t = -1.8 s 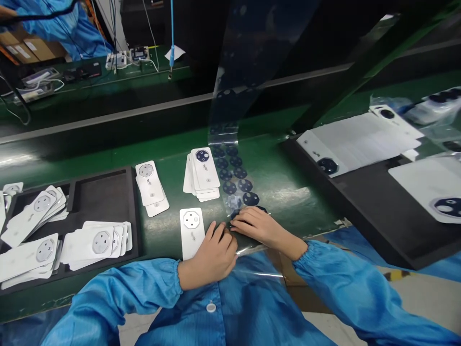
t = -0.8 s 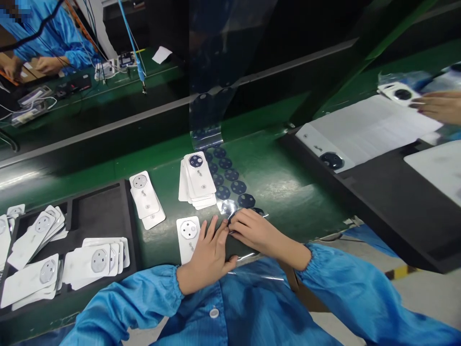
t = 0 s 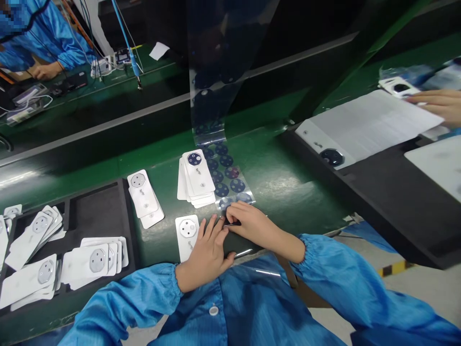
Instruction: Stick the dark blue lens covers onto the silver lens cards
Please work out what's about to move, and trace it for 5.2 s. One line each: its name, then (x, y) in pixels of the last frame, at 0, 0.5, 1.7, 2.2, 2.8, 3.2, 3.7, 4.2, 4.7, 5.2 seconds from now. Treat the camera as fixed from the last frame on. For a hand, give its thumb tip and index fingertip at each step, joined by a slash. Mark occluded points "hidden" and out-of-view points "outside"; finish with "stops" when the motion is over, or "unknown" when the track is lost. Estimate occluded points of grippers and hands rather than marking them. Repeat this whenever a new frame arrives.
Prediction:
clear film strip of dark blue lens covers: (215, 154) (214, 152) (214, 151) (213, 152) (218, 155) (218, 155) (218, 156) (218, 156) (242, 153) (242, 153)
dark blue lens cover: hidden hidden hidden (246, 235) (225, 241) (223, 245) (221, 243) (221, 242) (227, 227) (246, 200)
white card with silver lens: (189, 239) (189, 239) (189, 239) (189, 239) (189, 239) (189, 239) (189, 239) (189, 239) (189, 239) (187, 250)
left hand: (232, 251)/(230, 230) (234, 251)/(228, 227) (233, 251)/(229, 225) (236, 257)/(229, 229) (224, 249)/(218, 249) (221, 249)/(216, 249) (219, 247)/(214, 249) (217, 245)/(213, 246) (220, 254)/(203, 222) (217, 278)/(214, 253)
right hand: (230, 223)/(234, 225) (233, 224)/(226, 223) (241, 232)/(236, 233) (266, 241)/(247, 237) (234, 237)/(230, 225) (230, 241)/(226, 242) (229, 241)/(223, 236) (229, 237)/(226, 235) (235, 225)/(237, 227) (252, 205)/(254, 202)

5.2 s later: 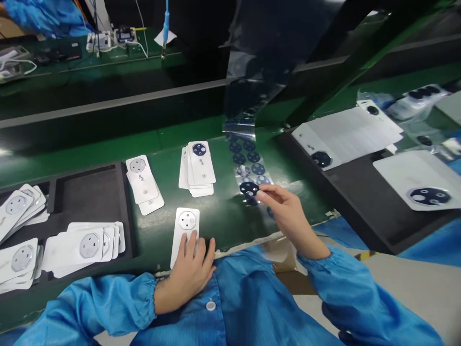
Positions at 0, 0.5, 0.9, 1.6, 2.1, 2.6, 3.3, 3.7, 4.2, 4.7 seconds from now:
dark blue lens cover: (249, 189) (190, 225) (190, 223) (189, 222) (189, 222) (188, 222) (188, 222) (189, 222) (190, 220) (192, 219)
left hand: (214, 265)/(213, 241) (203, 257)/(212, 245) stops
right hand: (256, 193)/(255, 192) (188, 221)/(182, 203) (187, 219)/(185, 206) (185, 220)/(191, 217) (185, 220)/(190, 217) (184, 219)/(190, 217) (184, 219)/(190, 217) (186, 219)/(190, 217) (186, 224)/(187, 215) (190, 210)/(196, 208)

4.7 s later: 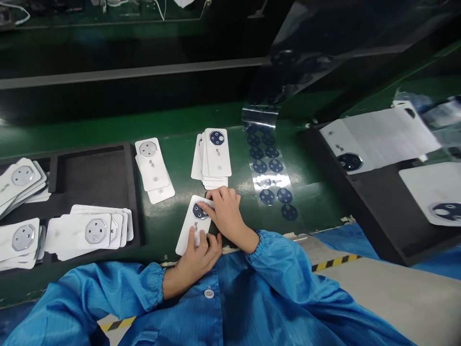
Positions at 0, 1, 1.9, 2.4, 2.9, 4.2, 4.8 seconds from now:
dark blue lens cover: (201, 210) (216, 140) stops
white card with silver lens: (194, 226) (217, 157) (215, 153) stops
white card with silver lens: (151, 164) (151, 164) (160, 189) (179, 204) (217, 222) (247, 231) (248, 229)
white card with silver lens: hidden hidden hidden (173, 215) (179, 209) stops
left hand: (212, 247)/(219, 236) (219, 251)/(227, 239) (220, 252)/(227, 239) (218, 255)/(224, 245) (217, 255)/(232, 245) (256, 257)/(257, 234) (277, 254)/(279, 227)
right hand: (200, 202)/(207, 200) (217, 133)/(217, 128) (147, 192)/(143, 167) (158, 196)/(159, 182) (213, 201)/(222, 189) (291, 209)/(289, 205) (316, 216)/(303, 214)

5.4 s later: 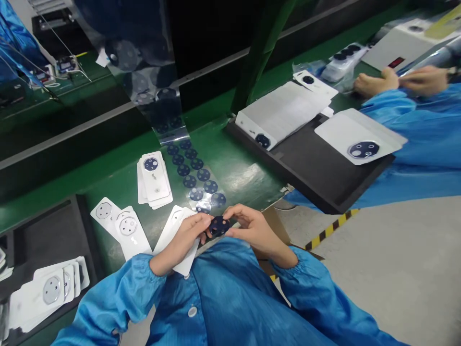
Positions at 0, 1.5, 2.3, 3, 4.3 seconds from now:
dark blue lens cover: (219, 226) (210, 227) (217, 206) (192, 227) (193, 226)
white card with silver lens: (187, 245) (187, 245) (187, 245) (179, 237) (181, 238)
left hand: (211, 219)/(215, 225) (209, 232)/(204, 218) (211, 258)/(207, 233) (194, 260)/(197, 246) (196, 260)/(198, 245)
right hand: (222, 234)/(225, 221) (216, 220)/(212, 214) (223, 205)/(225, 209) (190, 223)/(199, 225) (191, 222)/(198, 224)

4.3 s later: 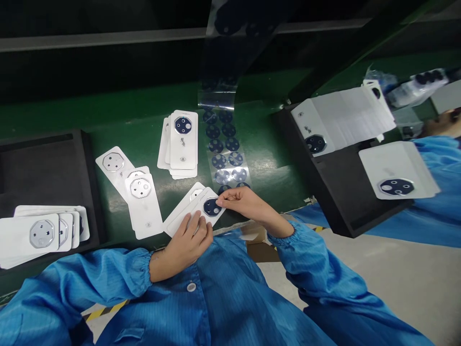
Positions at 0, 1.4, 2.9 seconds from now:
dark blue lens cover: (212, 207) (211, 204) (178, 121)
white card with silver lens: (201, 216) (201, 214) (177, 138)
right hand: (215, 202)/(216, 205) (206, 201)/(216, 200) (221, 192)/(215, 180)

